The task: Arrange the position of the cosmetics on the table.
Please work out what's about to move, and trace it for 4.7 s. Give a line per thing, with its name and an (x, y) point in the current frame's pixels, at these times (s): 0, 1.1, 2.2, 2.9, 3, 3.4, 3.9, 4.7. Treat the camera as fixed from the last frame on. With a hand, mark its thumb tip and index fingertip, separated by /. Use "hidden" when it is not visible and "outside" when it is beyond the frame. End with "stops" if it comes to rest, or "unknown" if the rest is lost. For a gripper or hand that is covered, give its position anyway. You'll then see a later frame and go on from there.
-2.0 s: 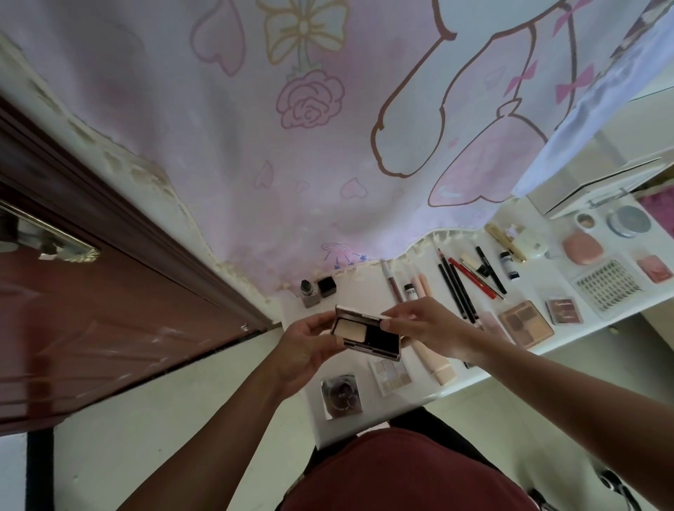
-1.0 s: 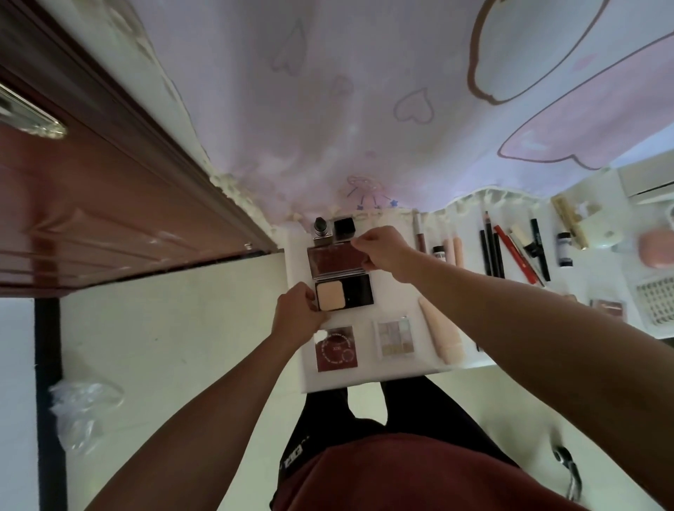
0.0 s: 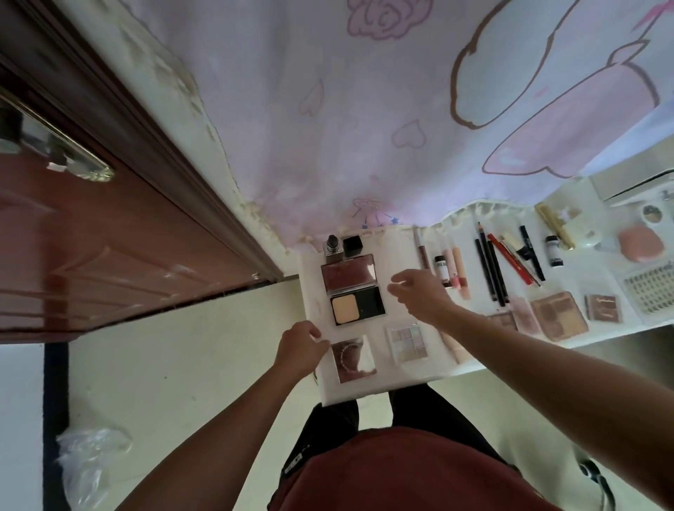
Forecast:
square silver compact: (353, 358) (381, 333) (440, 362) (444, 375) (447, 379) (440, 371) (435, 379) (372, 375)
left hand: (330, 342)/(320, 338) (352, 326)/(351, 317) (416, 340)/(407, 332) (420, 355)/(410, 346) (421, 356)/(414, 348) (410, 350)/(401, 336) (398, 360)/(387, 328) (352, 399)/(348, 372)
right hand: (388, 284)/(392, 279) (391, 355)/(390, 347) (454, 354)/(439, 340) (445, 362)/(444, 347) (447, 361)/(450, 348) (438, 356)/(437, 346) (438, 372)/(425, 357) (378, 344)/(378, 344)

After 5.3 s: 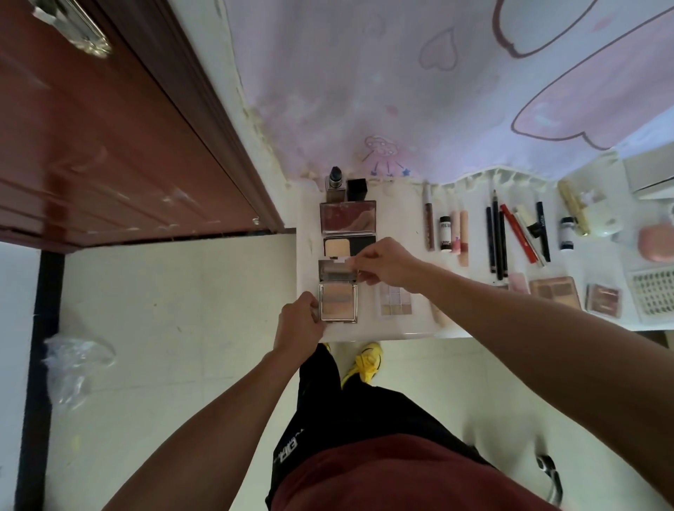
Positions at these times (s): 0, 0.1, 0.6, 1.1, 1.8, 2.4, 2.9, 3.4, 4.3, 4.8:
clear pastel eyeshadow palette: (396, 299) (396, 299) (395, 298) (395, 288) (431, 278) (427, 280) (402, 302) (387, 309) stops
peach cosmetic tube: (440, 315) (440, 315) (440, 315) (440, 315) (440, 315) (440, 315) (440, 315) (440, 315) (440, 315) (444, 275)
left hand: (315, 325)/(317, 312) (317, 324)/(318, 310) (323, 310)/(317, 303) (349, 302)/(344, 294) (446, 290)/(422, 262) (423, 290)/(413, 266) (396, 319)/(388, 299) (390, 326)/(383, 320) (383, 284)/(377, 276) (381, 253)/(380, 250)
right hand: (347, 261)/(352, 270) (347, 257)/(353, 268) (392, 310)/(394, 264) (398, 310)/(404, 269) (454, 302)/(440, 287) (468, 310)/(445, 282) (453, 269)/(443, 268) (411, 268)/(405, 267) (439, 290)/(452, 276) (435, 289)/(457, 291)

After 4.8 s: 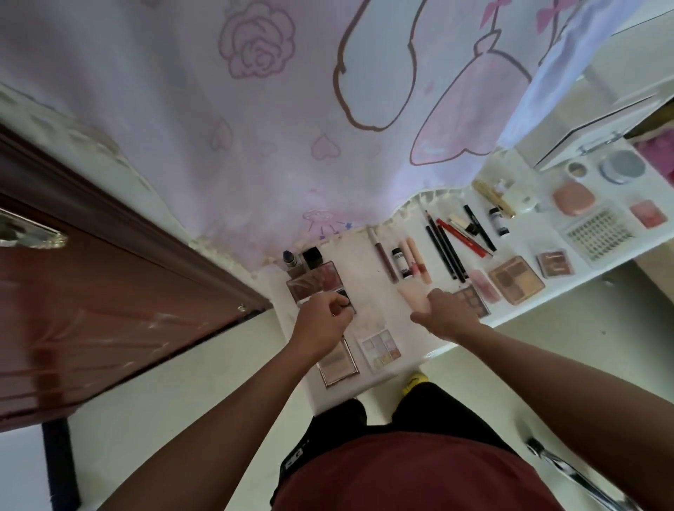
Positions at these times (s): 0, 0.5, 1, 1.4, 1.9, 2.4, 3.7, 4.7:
peach cosmetic tube: (416, 297) (416, 274) (445, 276) (434, 280) (441, 290) (440, 302) (415, 326) (412, 327)
small peach cap: hidden hidden hidden (489, 262) (501, 269) (497, 278) (483, 302) (432, 314)
left hand: (350, 307)/(348, 304) (391, 260)/(392, 263) (473, 291)/(441, 282) (447, 270)/(442, 287) (445, 285)/(446, 294) (441, 297)/(443, 305) (428, 338)/(412, 337) (405, 343)/(396, 344)
right hand: (412, 314)/(432, 307) (436, 251)/(429, 269) (460, 241)/(468, 265) (458, 240)/(470, 264) (477, 248)/(476, 275) (487, 284)/(470, 277) (478, 311)/(471, 296) (433, 308)/(423, 302)

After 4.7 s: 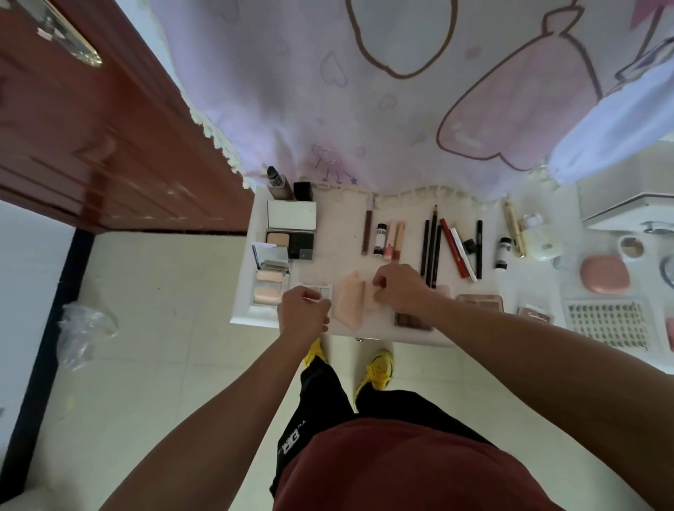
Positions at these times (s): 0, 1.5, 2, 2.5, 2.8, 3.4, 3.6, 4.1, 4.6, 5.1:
brown lip gloss with white cap: (368, 224) (338, 186) (337, 186) (346, 197) (348, 204) (345, 204) (340, 203) (340, 206) (340, 200) (347, 201)
left hand: (326, 303)/(320, 300) (320, 157)/(326, 163) (318, 158)/(323, 169) (323, 166)/(331, 171) (325, 169)/(333, 176) (323, 173)/(331, 179) (318, 171)/(326, 178) (314, 170)/(322, 176) (320, 170)/(327, 177) (326, 169)/(331, 179)
right hand: (379, 293)/(375, 285) (344, 186)/(329, 198) (338, 188)/(333, 205) (362, 188)/(340, 218) (354, 202)/(347, 218) (350, 210)/(346, 227) (347, 205)/(338, 218) (348, 199)/(332, 222) (344, 209)/(344, 219) (353, 204)/(345, 215)

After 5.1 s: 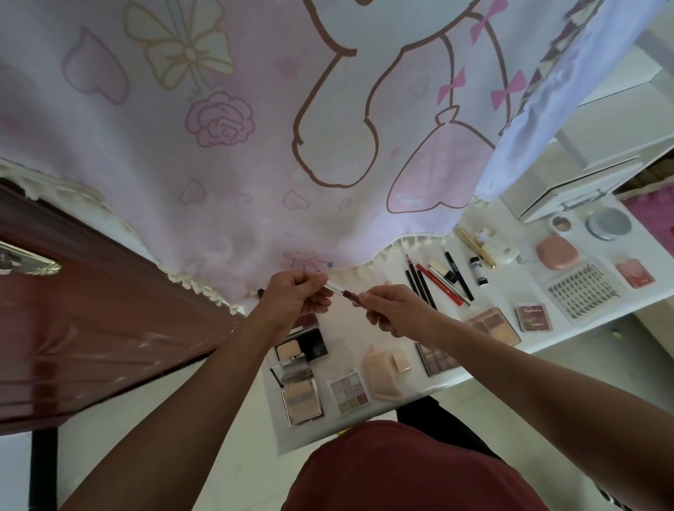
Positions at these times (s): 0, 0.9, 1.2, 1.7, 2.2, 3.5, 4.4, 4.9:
brown lip gloss with white cap: (352, 297) (357, 308) (348, 311) (342, 319) (344, 327) stops
left hand: (323, 279)/(330, 285) (319, 268)/(321, 267) (316, 272)/(313, 275) (304, 282)/(306, 281) (308, 285)/(309, 285) (337, 296)/(339, 292) (324, 297)/(329, 294) (330, 299)/(336, 296)
right hand: (359, 298)/(355, 309) (352, 310)/(358, 314) (344, 307)/(351, 314) (341, 320)/(349, 319) (359, 310)/(369, 319) (357, 306)/(359, 305) (346, 305)/(349, 313) (353, 300)/(348, 318)

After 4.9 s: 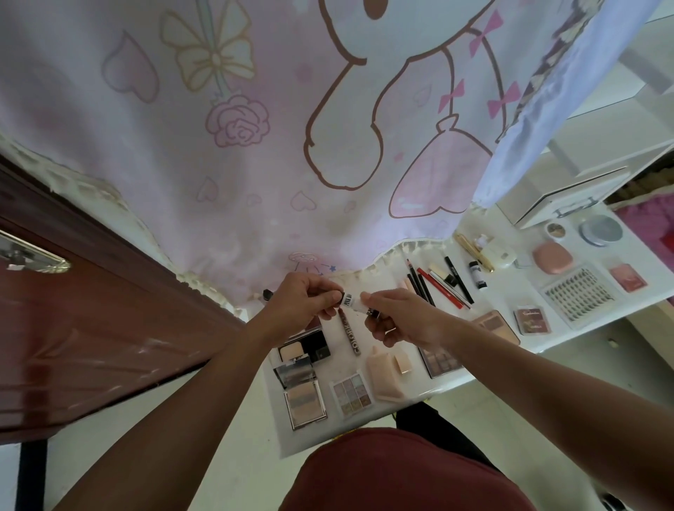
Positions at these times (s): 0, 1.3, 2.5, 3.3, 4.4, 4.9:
small white bottle with black ends: (358, 305) (361, 299) (359, 291) (353, 296) (352, 307) (352, 307)
left hand: (336, 297)/(342, 294) (335, 288)/(340, 285) (343, 279)/(343, 278) (338, 286)/(344, 287) (341, 294)/(342, 291) (340, 299)/(339, 300)
right hand: (359, 297)/(354, 315) (373, 306)/(371, 305) (362, 298)/(366, 297) (360, 311)/(370, 310) (410, 302)/(419, 304) (396, 302)/(405, 308)

